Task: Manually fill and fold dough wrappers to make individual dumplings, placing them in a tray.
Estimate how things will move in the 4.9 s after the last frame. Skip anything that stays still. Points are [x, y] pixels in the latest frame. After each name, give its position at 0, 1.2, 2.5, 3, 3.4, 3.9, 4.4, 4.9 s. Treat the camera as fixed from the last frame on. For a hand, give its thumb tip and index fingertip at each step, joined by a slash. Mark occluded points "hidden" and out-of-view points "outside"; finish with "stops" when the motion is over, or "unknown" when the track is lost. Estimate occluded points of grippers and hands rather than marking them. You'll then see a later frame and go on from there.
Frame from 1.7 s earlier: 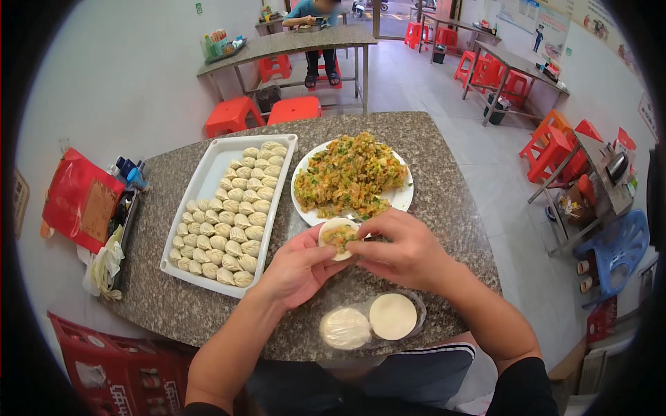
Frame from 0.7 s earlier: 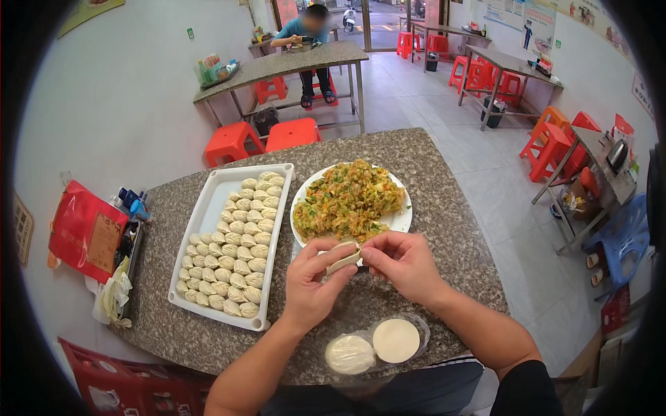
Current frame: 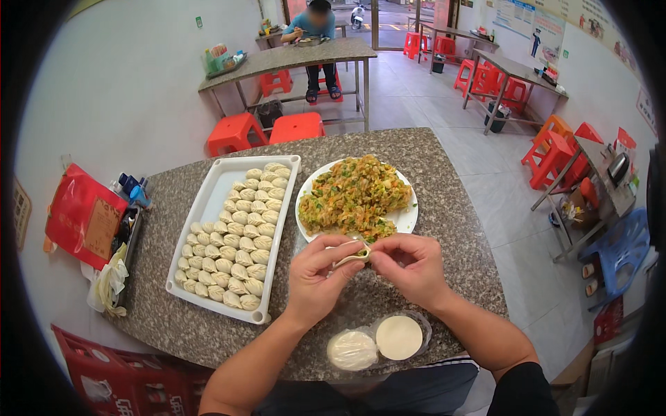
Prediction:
pleated dumpling (round dough wrapper): [353, 255] [363, 262] [364, 260] [360, 258] [364, 262] [365, 267] [360, 260] [365, 265]
left hand: [360, 266]/[360, 245] [356, 271]/[359, 256] stops

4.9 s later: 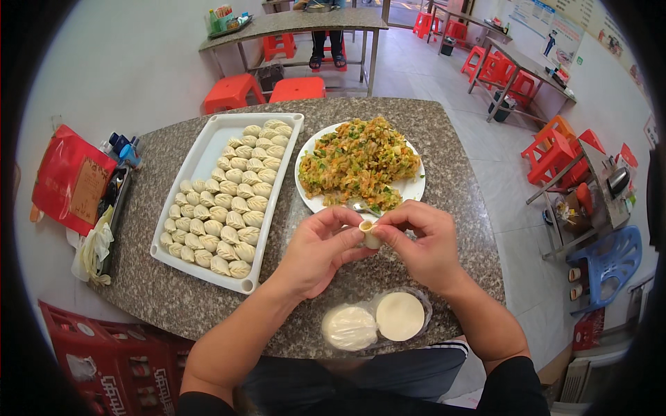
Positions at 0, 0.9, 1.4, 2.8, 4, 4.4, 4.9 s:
pleated dumpling (round dough wrapper): [369, 233] [371, 230] [352, 216] [241, 131] stops
pleated dumpling (round dough wrapper): hidden hidden hidden hidden [397, 317] [374, 255] [373, 253]
metal spoon: [364, 209] [364, 209] [364, 209] [364, 209] [364, 209] [378, 211] [414, 210]
left hand: [357, 229]/[361, 221] [365, 231]/[368, 223] [337, 222]/[338, 216] [360, 222]/[346, 200] [393, 296]/[402, 289] [373, 244]/[387, 246] [368, 252]/[382, 244]
right hand: [379, 229]/[380, 224] [375, 228]/[375, 224] [392, 216]/[384, 196] [253, 130]/[253, 127] [413, 330]/[414, 321] [400, 234]/[399, 218] [440, 239]/[430, 223]

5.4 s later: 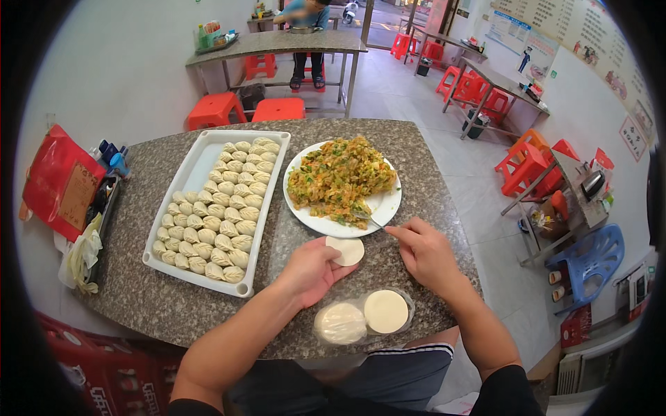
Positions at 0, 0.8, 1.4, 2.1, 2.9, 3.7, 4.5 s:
pleated dumpling (round dough wrapper): [344, 250] [339, 245] [337, 245] [333, 245] [331, 245] [344, 241] [341, 232]
metal spoon: [371, 220] [357, 237] [368, 230] [354, 241] [370, 233] [366, 214] [366, 214]
right hand: [403, 243]/[390, 230] [393, 260]/[378, 243] [398, 249]/[385, 236] [392, 266]/[375, 252] [399, 260]/[383, 245] [361, 256]/[358, 248] [360, 234]/[354, 230]

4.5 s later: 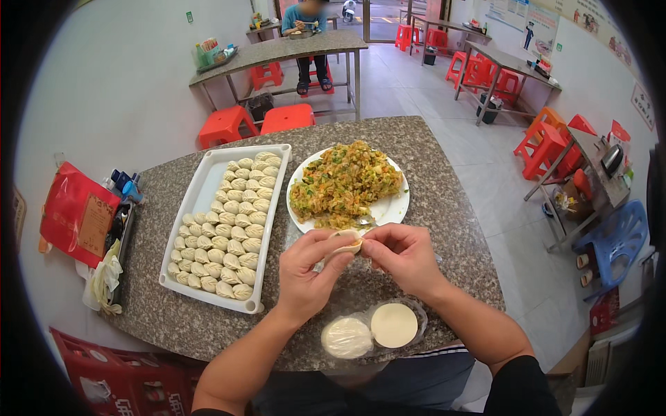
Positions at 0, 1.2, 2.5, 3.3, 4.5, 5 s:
pleated dumpling (round dough wrapper): [346, 243] [350, 248] [353, 251] [357, 256] stops
left hand: [351, 257]/[349, 238] [353, 261]/[352, 243] [349, 262]/[348, 251] stops
right hand: [365, 244]/[360, 240] [366, 249]/[365, 241] [364, 256]/[363, 247] [367, 256]/[367, 247] [366, 258]/[365, 252] [366, 252]/[365, 249]

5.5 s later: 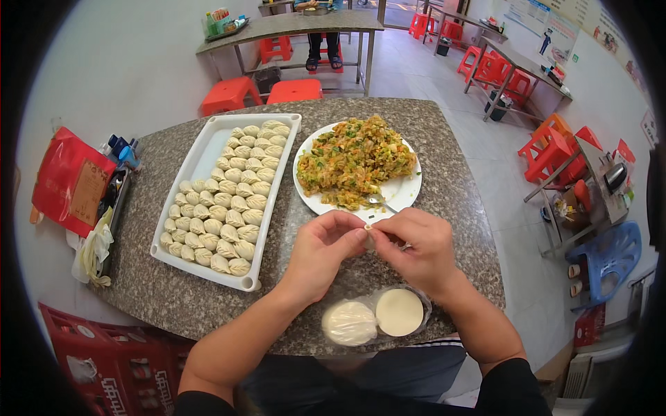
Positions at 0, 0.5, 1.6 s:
pleated dumpling (round dough wrapper): [368, 232] [363, 225] [239, 164]
left hand: [361, 232]/[361, 225] [359, 228]/[361, 219] [338, 205]/[337, 197]
right hand: [375, 235]/[378, 225] [376, 234]/[368, 223] [243, 176]/[243, 151]

